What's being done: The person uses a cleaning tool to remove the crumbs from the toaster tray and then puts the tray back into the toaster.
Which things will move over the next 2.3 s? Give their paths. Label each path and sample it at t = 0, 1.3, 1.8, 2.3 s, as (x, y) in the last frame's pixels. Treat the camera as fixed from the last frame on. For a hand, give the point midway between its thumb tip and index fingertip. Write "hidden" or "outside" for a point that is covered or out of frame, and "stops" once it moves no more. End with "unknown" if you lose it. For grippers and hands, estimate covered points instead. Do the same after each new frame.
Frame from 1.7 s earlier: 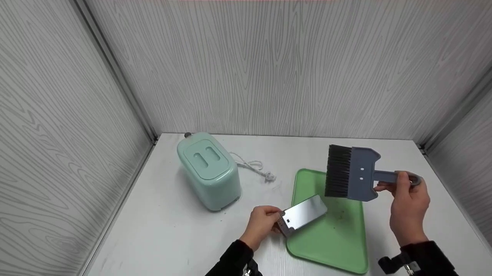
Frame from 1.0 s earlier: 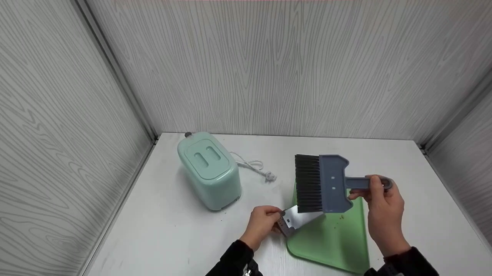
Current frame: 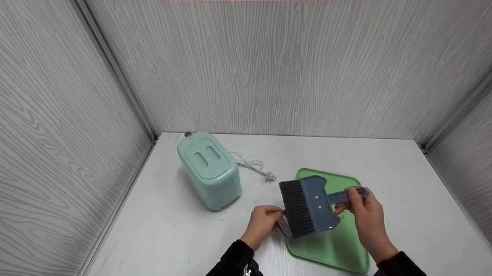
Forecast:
gray-blue hand brush: (318, 203) (354, 195) (369, 190) (382, 180)
metal toaster crumb tray: (285, 225) (303, 214) stops
right hand: (344, 185) (380, 182) (399, 178) (415, 172)

